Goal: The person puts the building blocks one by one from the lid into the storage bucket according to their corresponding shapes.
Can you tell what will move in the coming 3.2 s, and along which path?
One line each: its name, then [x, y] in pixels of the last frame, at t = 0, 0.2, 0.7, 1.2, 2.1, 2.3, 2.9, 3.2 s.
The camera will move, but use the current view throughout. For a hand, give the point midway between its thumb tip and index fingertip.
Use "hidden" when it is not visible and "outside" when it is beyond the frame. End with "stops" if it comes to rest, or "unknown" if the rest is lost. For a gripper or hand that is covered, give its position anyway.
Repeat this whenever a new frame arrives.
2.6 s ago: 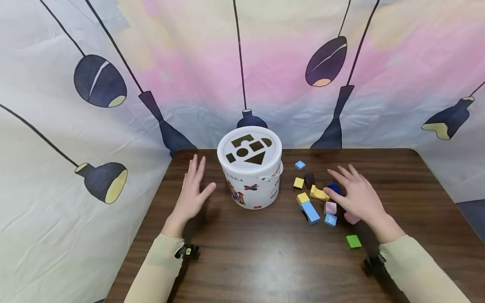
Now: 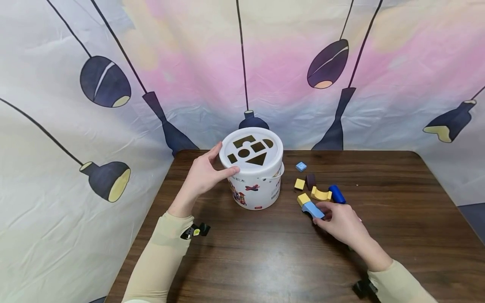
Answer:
light blue arch block: [313, 210] [314, 210] [317, 194] [314, 171] [305, 158] [299, 147] [280, 137] [266, 134]
right hand: [309, 214] [311, 213] [316, 196] [315, 170] [303, 157] [298, 145] [278, 137] [266, 131]

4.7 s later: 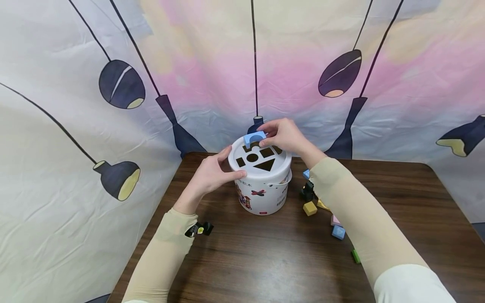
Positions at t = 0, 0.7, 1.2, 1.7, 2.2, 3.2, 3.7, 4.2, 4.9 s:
right hand: [252, 137] [253, 139] [252, 140] [252, 141] [253, 142] [271, 136] [298, 151] [300, 189] [306, 207]

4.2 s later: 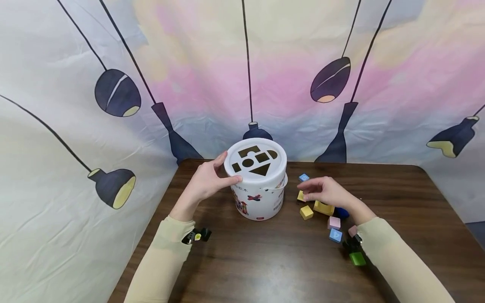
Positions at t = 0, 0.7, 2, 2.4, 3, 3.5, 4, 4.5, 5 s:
yellow cube block: [306, 212] [306, 212] [305, 213] [306, 213] [307, 203] [309, 190] [310, 172] [295, 154] [275, 151]
right hand: [295, 193] [301, 210] [300, 214] [301, 214] [303, 204] [305, 189] [306, 171] [292, 151] [271, 149]

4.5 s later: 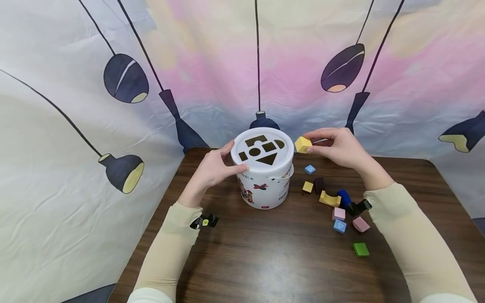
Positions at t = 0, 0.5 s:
yellow cube block: [303, 145] [283, 142]
right hand: [299, 143] [278, 139]

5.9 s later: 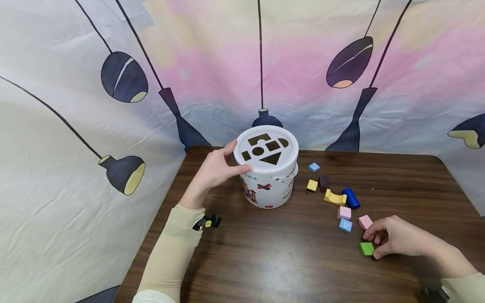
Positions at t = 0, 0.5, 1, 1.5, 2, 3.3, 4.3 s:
green square block: [367, 249] [366, 248] [366, 244] [362, 235] [358, 219] [310, 155] [272, 143]
right hand: [365, 250] [365, 251] [365, 247] [358, 236] [355, 219] [304, 155] [267, 139]

